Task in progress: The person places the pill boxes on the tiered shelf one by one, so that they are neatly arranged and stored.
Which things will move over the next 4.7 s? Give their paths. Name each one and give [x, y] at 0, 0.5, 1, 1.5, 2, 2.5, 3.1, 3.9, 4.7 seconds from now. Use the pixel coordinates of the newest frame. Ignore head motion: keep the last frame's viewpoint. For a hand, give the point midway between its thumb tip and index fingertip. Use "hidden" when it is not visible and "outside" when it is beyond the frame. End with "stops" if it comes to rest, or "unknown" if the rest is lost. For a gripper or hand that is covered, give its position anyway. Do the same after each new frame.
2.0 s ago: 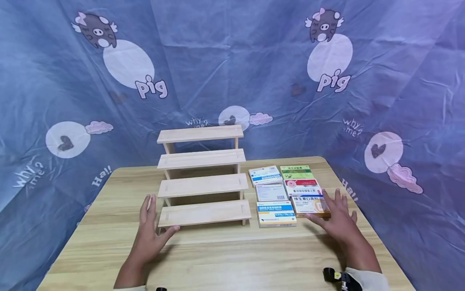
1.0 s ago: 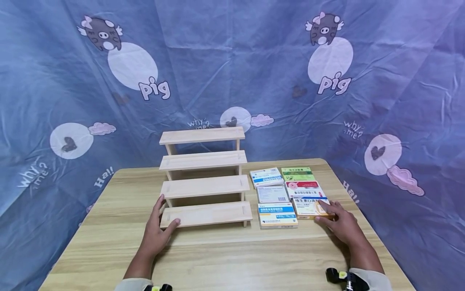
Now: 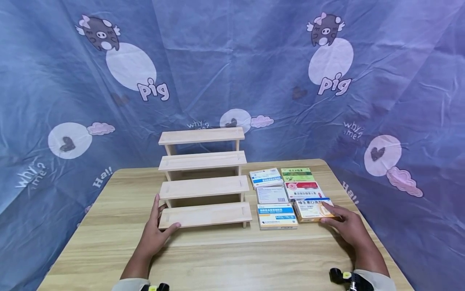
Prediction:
white and orange pill box with blue stripe: [315, 209] [315, 204] [314, 195] [306, 183] [297, 166] [287, 149] [272, 131] [250, 116] [209, 118]
right hand: [332, 213] [331, 209] [329, 199] [322, 185] [311, 168] [300, 150] [285, 132] [261, 118] [219, 117]

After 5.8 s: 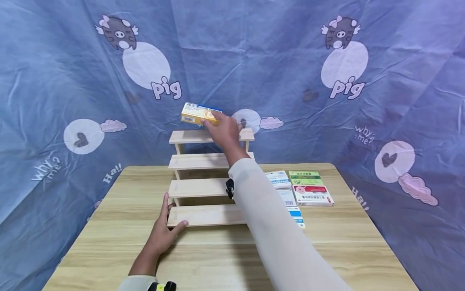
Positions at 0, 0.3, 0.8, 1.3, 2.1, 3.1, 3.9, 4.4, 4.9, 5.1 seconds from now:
white and orange pill box with blue stripe: [201, 115] [195, 119] [191, 130] stops
right hand: [211, 114] [206, 118] [203, 127] [202, 130] [203, 128] [221, 137] [257, 157] [282, 162] [305, 167] [315, 170]

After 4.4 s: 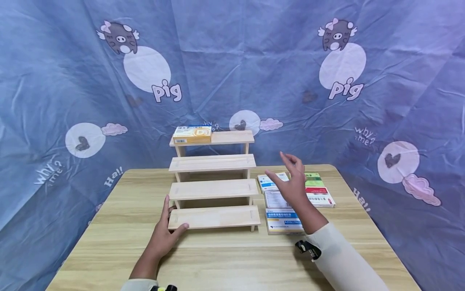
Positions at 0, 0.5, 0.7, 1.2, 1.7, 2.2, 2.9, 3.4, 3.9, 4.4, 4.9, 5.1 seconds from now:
right hand: [282, 163] [305, 168] [315, 171] [332, 179] [338, 184] [335, 192] [332, 201] [332, 202] [333, 202] stops

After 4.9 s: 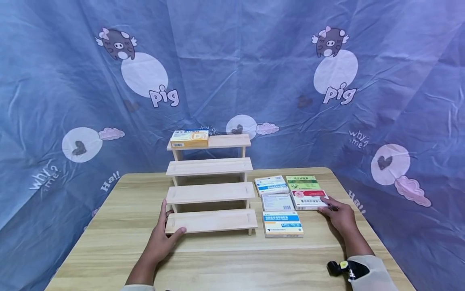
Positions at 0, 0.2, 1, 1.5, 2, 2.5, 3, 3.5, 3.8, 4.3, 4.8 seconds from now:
red and white pill box: [310, 200] [310, 200] [312, 197] [314, 194] [317, 190] [320, 187] [319, 180] [313, 169] [310, 164] [304, 154] [294, 143]
right hand: [331, 204] [332, 203] [334, 202] [335, 200] [338, 198] [341, 195] [341, 189] [335, 178] [333, 173] [325, 159] [315, 147]

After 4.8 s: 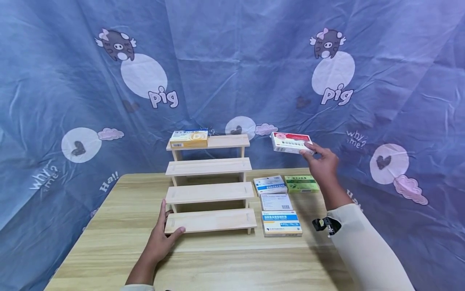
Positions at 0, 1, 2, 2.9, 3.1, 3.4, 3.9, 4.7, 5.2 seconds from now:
red and white pill box: [292, 143] [266, 132] [238, 134] [229, 138] stops
right hand: [312, 146] [285, 134] [255, 136] [245, 139] [245, 140] [245, 140] [245, 139] [256, 143] [275, 146]

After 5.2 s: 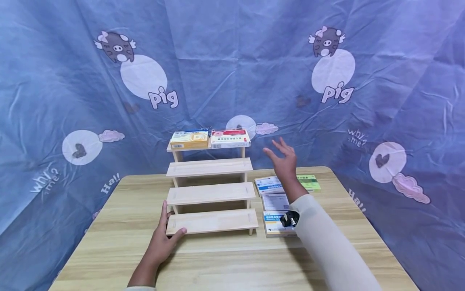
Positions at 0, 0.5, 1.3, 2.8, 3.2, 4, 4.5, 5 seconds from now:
right hand: [276, 146] [298, 153] [315, 170] [315, 184] [314, 186] [319, 182] [324, 181] [325, 179]

